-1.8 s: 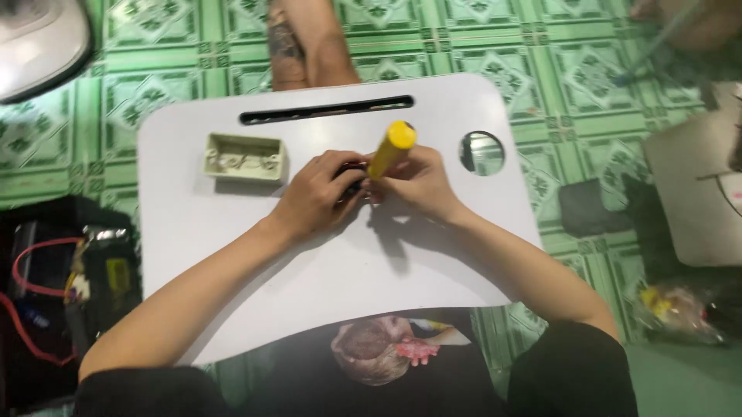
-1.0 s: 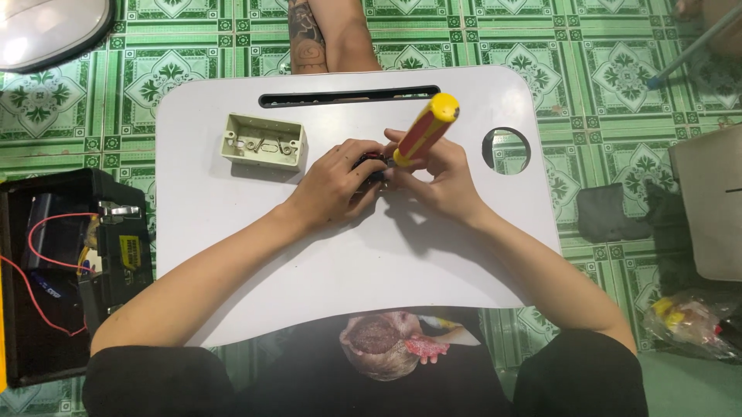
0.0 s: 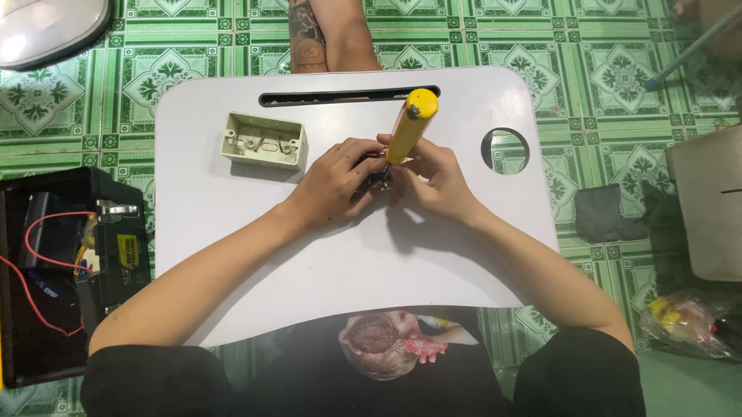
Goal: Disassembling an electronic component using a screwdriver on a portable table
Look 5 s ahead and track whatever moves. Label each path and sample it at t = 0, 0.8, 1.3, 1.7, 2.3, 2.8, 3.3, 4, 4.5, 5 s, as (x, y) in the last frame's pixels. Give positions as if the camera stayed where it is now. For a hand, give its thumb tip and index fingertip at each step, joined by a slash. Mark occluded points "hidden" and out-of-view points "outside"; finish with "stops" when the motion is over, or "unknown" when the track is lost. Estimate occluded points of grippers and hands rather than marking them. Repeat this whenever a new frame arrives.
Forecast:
yellow and red screwdriver: (402, 139) (410, 143) (409, 139) (402, 156) (407, 140) (407, 145) (404, 150) (409, 136) (428, 126) (428, 125)
right hand: (391, 167)/(379, 138) (386, 171)/(388, 159) (390, 169)/(379, 135) (382, 174)/(378, 158) (379, 174)/(378, 138) (387, 173)/(381, 149) (388, 173)/(385, 156) (387, 174)/(385, 158) (405, 161)/(402, 136) (403, 162)/(400, 135)

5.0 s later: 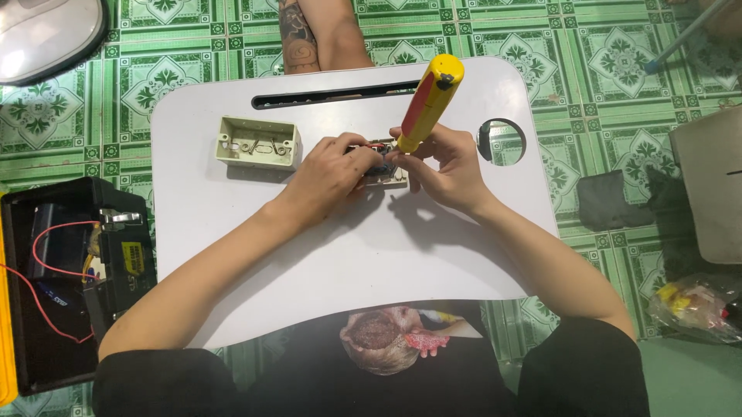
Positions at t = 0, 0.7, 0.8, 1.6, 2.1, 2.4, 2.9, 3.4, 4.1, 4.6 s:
yellow and red screwdriver: (419, 120) (431, 112) (434, 109) (441, 116) (452, 128) (449, 129) (438, 141) (426, 179) (449, 156) (484, 137)
wired socket faceplate: (376, 164) (371, 175) (379, 180) (369, 175) (364, 173) (367, 169) (367, 169) (369, 167) (367, 167) (353, 167)
left hand: (362, 177)/(375, 161) (374, 183)/(372, 177) (376, 191)/(375, 185) (370, 180)/(372, 176) (365, 173)/(372, 171) (365, 166)/(368, 166) (366, 183)/(371, 152) (359, 182)/(373, 149) (372, 183)/(366, 169) (312, 147)/(300, 147)
right hand: (395, 158)/(391, 132) (398, 156)/(395, 124) (395, 157)/(396, 122) (397, 154)/(394, 125) (397, 153)/(394, 126) (394, 155)/(391, 128) (387, 168)/(387, 136) (380, 177)/(378, 157) (389, 170)/(392, 144) (408, 156)/(420, 125)

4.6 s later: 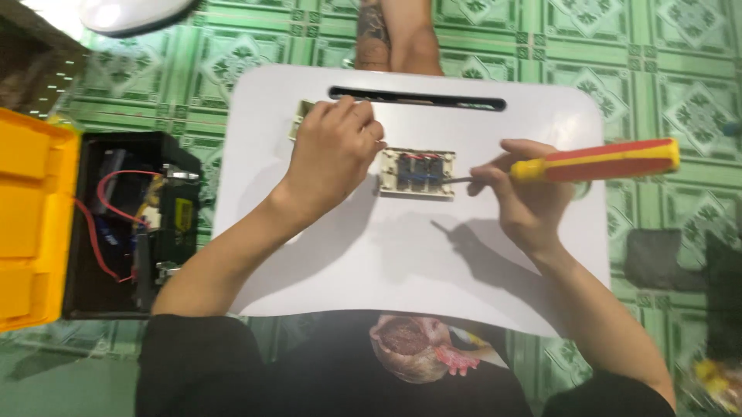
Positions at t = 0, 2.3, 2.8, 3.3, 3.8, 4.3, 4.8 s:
yellow and red screwdriver: (568, 166) hidden hidden hidden (451, 136) (436, 139) (436, 139)
small green screwdriver: hidden hidden hidden hidden (331, 146) (401, 150) (424, 161)
wired socket faceplate: (417, 174) (417, 174) (417, 174) (417, 174) (417, 174) (417, 174) (398, 175)
left hand: (383, 143)/(373, 142) (185, 254)/(187, 249) (189, 197)/(191, 194) (209, 189)/(209, 178) (349, 164)/(346, 138) (398, 153)/(386, 134) (404, 193)/(408, 140)
right hand: (482, 170)/(502, 141) outside unknown

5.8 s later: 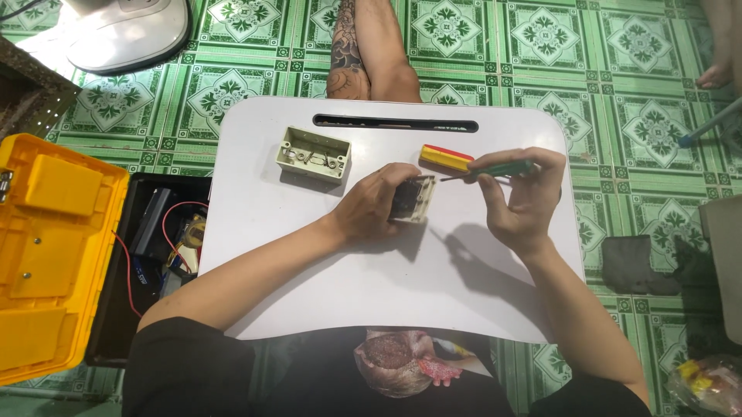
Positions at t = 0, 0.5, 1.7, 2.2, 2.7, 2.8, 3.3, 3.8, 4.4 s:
small green screwdriver: (493, 171) (472, 197) (462, 192) (466, 198) (476, 203) (479, 201) (476, 202) (478, 197) (479, 194)
left hand: (419, 213)/(417, 175) (402, 198)/(426, 167) (403, 194)/(427, 177) (409, 196)/(429, 181) (409, 199)/(432, 183) (410, 199)/(433, 183) (408, 201)/(433, 183) (409, 200)/(432, 183) (401, 196)/(430, 180)
right hand: (480, 175)/(512, 159) (454, 200)/(494, 182) (453, 196)/(460, 184) (459, 202)/(479, 161) (469, 194)/(467, 166) (471, 188)/(476, 162) (472, 198)/(482, 163) (468, 196)/(485, 158) (467, 186)/(482, 155)

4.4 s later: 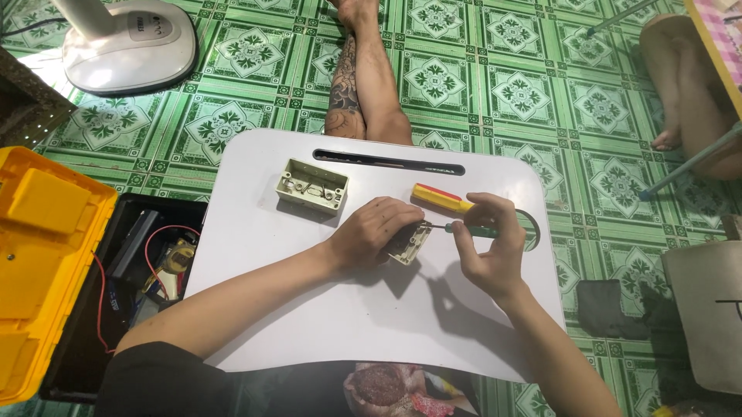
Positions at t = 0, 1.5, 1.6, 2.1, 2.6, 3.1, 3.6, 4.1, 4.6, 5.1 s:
small green screwdriver: (470, 229) (453, 240) (454, 241) (452, 241) (446, 244) (440, 249) (444, 246) (445, 245) (453, 241) (453, 241)
wired socket faceplate: (406, 241) (398, 226) (399, 227) (400, 225) (397, 220) (399, 221) (399, 222) (399, 223) stops
left hand: (395, 229)/(423, 215) (397, 217)/(415, 203) (396, 217)/(414, 203) (393, 213)/(414, 199) (393, 211)/(412, 196) (394, 212)/(413, 197) (394, 213)/(412, 198) (396, 220)/(405, 202) (412, 236)/(392, 227) (418, 246)/(390, 226)
right hand: (458, 222)/(472, 194) (445, 231)/(451, 214) (445, 231)/(451, 216) (441, 231)/(447, 216) (435, 235)/(431, 226) (431, 243)/(421, 228) (436, 243)/(433, 218) (438, 244)/(435, 217) (443, 235)/(445, 209) (440, 235)/(445, 211)

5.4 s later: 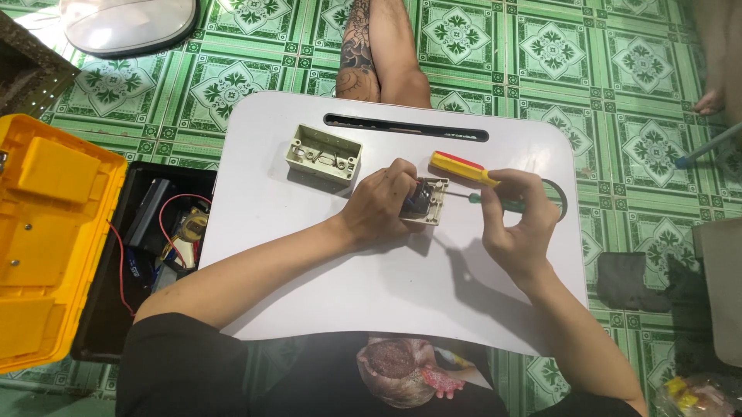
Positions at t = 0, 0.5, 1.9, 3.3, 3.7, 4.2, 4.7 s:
small green screwdriver: (494, 200) (494, 202) (504, 193) (527, 198) (493, 200) (471, 211) (479, 198)
left hand: (427, 213)/(408, 198) (434, 222)/(417, 200) (427, 218)/(430, 201) (425, 229)/(427, 189) (436, 231)/(434, 186) (405, 229)/(409, 190) (401, 218)/(420, 188)
right hand: (490, 186)/(491, 171) (492, 190)/(498, 173) (498, 196)/(509, 161) (514, 200)/(518, 180) (483, 201)/(481, 176) (453, 201)/(456, 201) (460, 197)/(467, 197)

